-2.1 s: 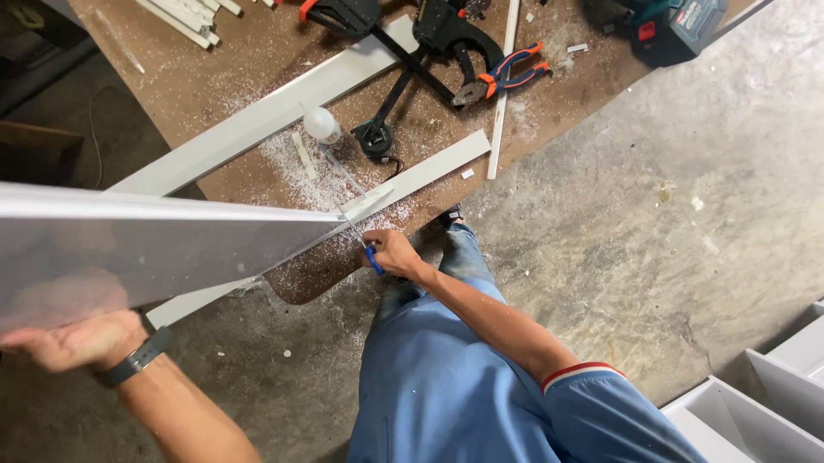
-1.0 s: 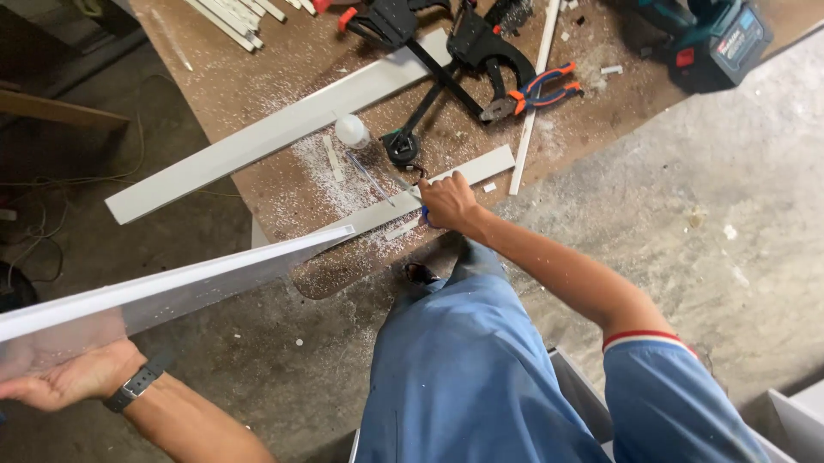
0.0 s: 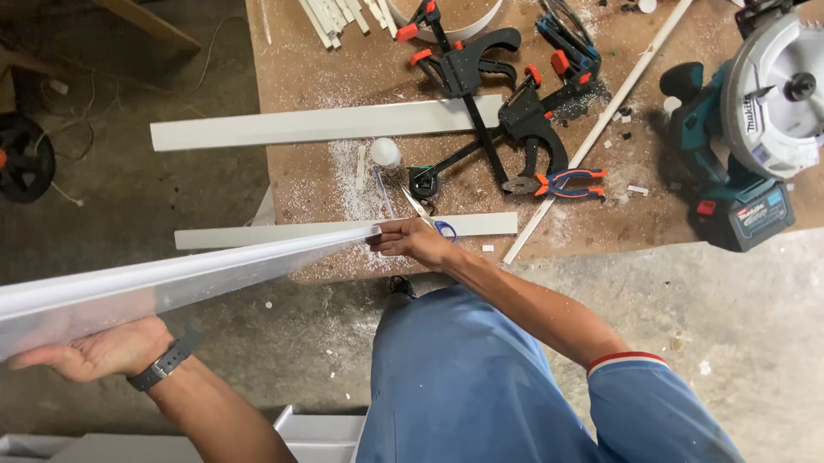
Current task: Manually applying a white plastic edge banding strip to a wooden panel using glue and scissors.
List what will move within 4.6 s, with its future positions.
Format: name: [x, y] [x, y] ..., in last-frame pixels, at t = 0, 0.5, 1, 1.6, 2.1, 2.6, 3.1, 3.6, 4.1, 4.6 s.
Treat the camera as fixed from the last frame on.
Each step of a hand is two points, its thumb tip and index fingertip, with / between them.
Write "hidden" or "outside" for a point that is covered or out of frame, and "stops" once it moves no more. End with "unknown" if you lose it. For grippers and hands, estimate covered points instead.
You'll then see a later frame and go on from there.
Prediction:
glossy white rectangular panel: [161, 286] [162, 272] [175, 318] [186, 312] [165, 303] [125, 273] [201, 195] [113, 146] [96, 351] outside
left hand: [30, 369]/outside [48, 343]/[50, 306] [107, 290]/[117, 277] [141, 293]/[134, 275] [107, 274]/[140, 260] [100, 310]/[115, 285] [183, 207]/[210, 201] [45, 182]/[66, 176] [112, 409]/[119, 397] outside
right hand: [390, 253]/[371, 229] [384, 253]/[357, 233] [427, 206]/[408, 183] [379, 177]/[382, 136] [406, 166]/[403, 126] [348, 231]/[341, 215] [323, 191]/[325, 184] [304, 210]/[316, 184] [117, 360]/[50, 302] outside

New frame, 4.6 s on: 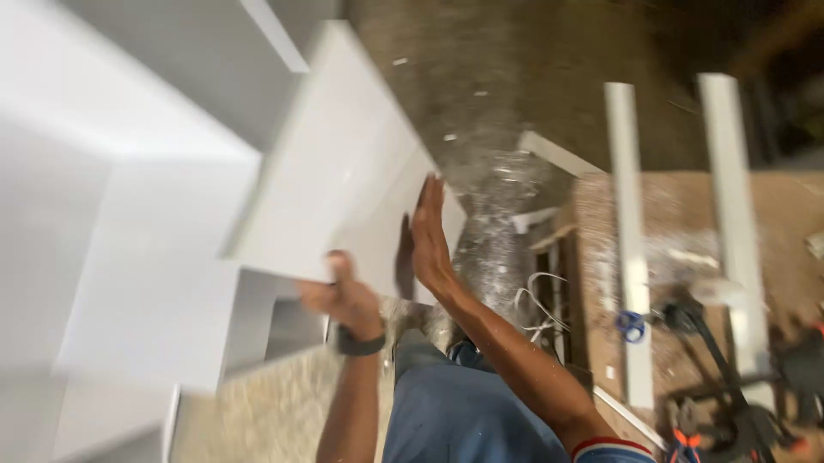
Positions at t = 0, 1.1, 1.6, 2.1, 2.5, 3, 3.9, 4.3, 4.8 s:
glossy white rectangular panel: [350, 180] [262, 404] [299, 344] [298, 336] [303, 329] [297, 330] stops
left hand: [333, 254]/[330, 255] outside [274, 362]/[266, 363] [288, 343]/[284, 355] [292, 344]/[287, 350] [281, 347]/[279, 349] [274, 335]/[270, 335] [280, 339]/[276, 335] [277, 346]/[276, 335]
right hand: [421, 212]/[435, 177] [313, 423]/[313, 408] [328, 338]/[321, 310] [308, 328]/[315, 302] [310, 337]/[316, 308] [302, 345]/[312, 314] stops

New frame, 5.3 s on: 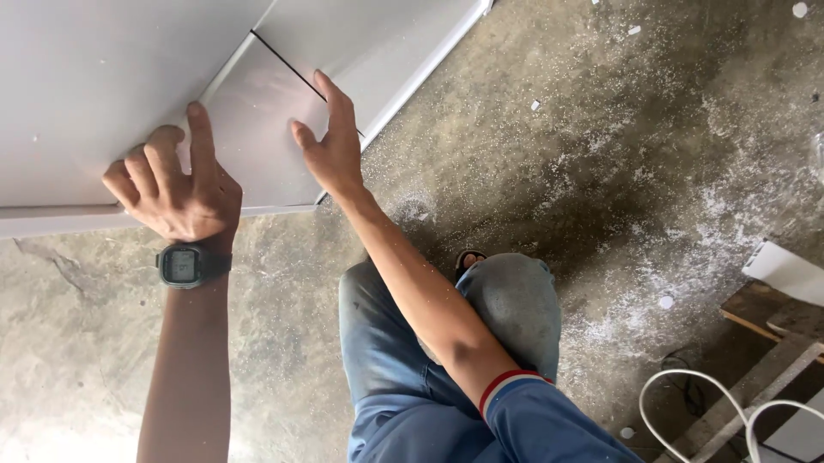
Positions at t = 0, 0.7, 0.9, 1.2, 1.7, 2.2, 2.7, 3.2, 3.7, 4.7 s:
glossy white rectangular panel: [264, 129] [263, 136] [255, 132] [255, 138] [255, 147] [253, 155] [262, 134] [249, 133] [249, 163] [253, 139]
left hand: [177, 150]/[190, 116] [189, 170]/[185, 126] [177, 189]/[186, 140] [179, 211]/[164, 172] [190, 229]/[154, 199] [199, 240]/[160, 214] [203, 207]/[166, 179] [175, 214]/[136, 175] [169, 225]/[132, 210] [140, 205]/[144, 186]
right hand: [289, 121]/[319, 71] [275, 156]/[310, 90] [265, 173]/[300, 104] [268, 187]/[298, 116] [291, 197]/[331, 152] [311, 159]/[350, 139] [289, 136]/[337, 97] [294, 209]/[292, 209] [310, 212]/[298, 209] [269, 198]/[277, 199]

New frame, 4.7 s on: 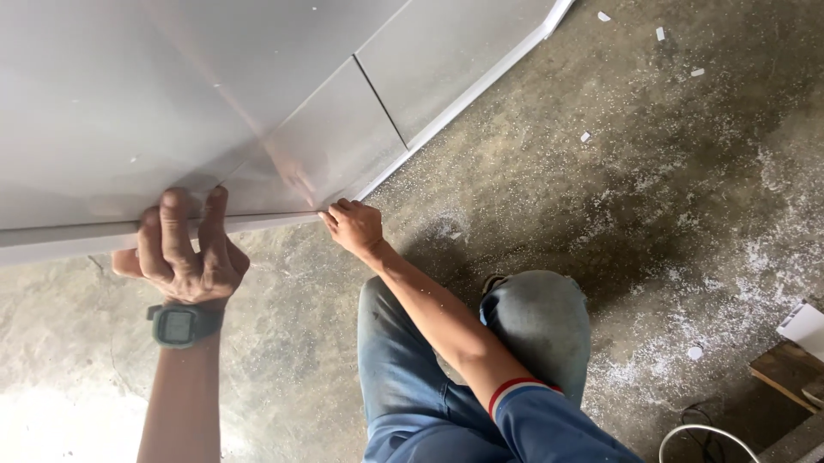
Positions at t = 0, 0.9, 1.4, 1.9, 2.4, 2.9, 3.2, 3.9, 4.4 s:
glossy white rectangular panel: [319, 152] [333, 152] [332, 146] [349, 134] [356, 139] [358, 144] [363, 139] stops
left hand: [208, 219]/[215, 199] [228, 202]/[239, 184] [339, 232]/[326, 200] [381, 213]/[336, 200] [373, 208]/[337, 202] [372, 210]/[340, 204] [373, 211]/[344, 204] [371, 214]/[348, 206] [375, 213]/[350, 197]
right hand: [319, 210]/[327, 211] [384, 108]/[392, 78] [428, 90]/[399, 70] [442, 78]/[416, 70] [441, 66]/[421, 70] [453, 72]/[426, 73] [455, 65]/[434, 72] [462, 68]/[441, 72] [443, 89]/[438, 60]

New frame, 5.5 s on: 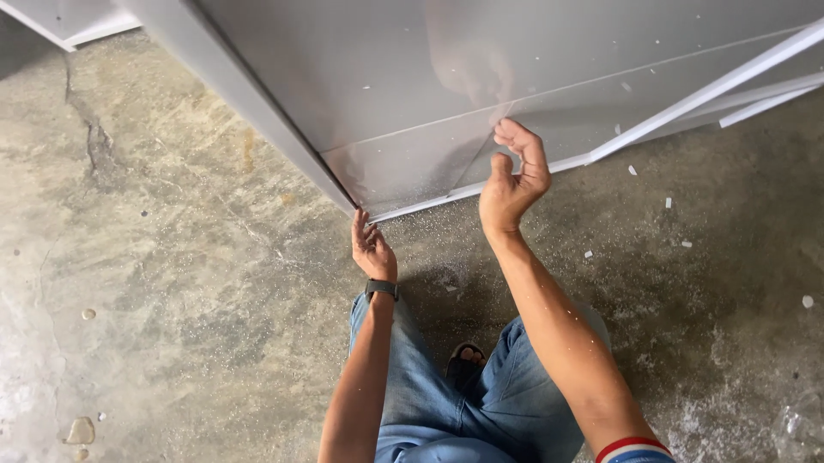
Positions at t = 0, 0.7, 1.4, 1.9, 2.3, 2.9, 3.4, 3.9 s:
glossy white rectangular panel: [412, 165] [411, 161] [432, 154] [413, 158] [407, 163] stops
left hand: [370, 232]/[355, 209] [355, 200]/[343, 174] [374, 219]/[346, 174] [367, 212]/[330, 177] [345, 202]/[324, 175] [308, 184]/[302, 154] [302, 177]/[305, 145] [294, 176]/[293, 151]
right hand: [505, 154]/[502, 128] [498, 148]/[498, 121] [516, 154]/[521, 115] [500, 148]/[505, 115] [495, 153]/[497, 122] [485, 147]/[496, 123] stops

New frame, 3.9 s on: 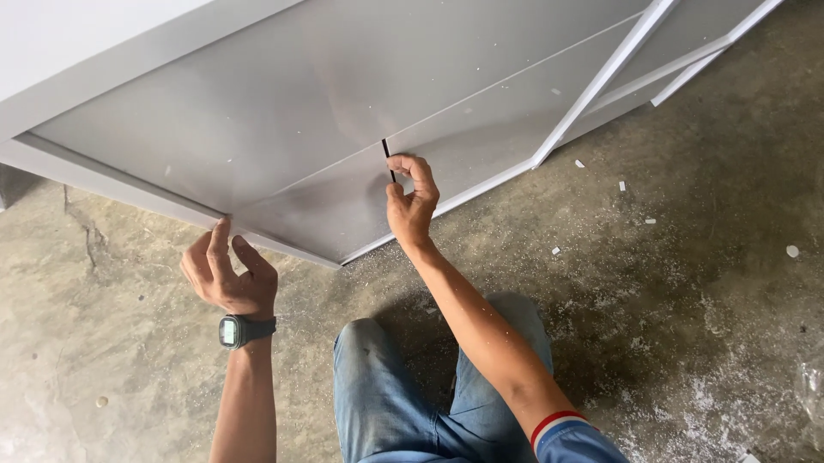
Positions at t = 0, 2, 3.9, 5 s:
left hand: [231, 236]/[224, 219] outside outside unknown

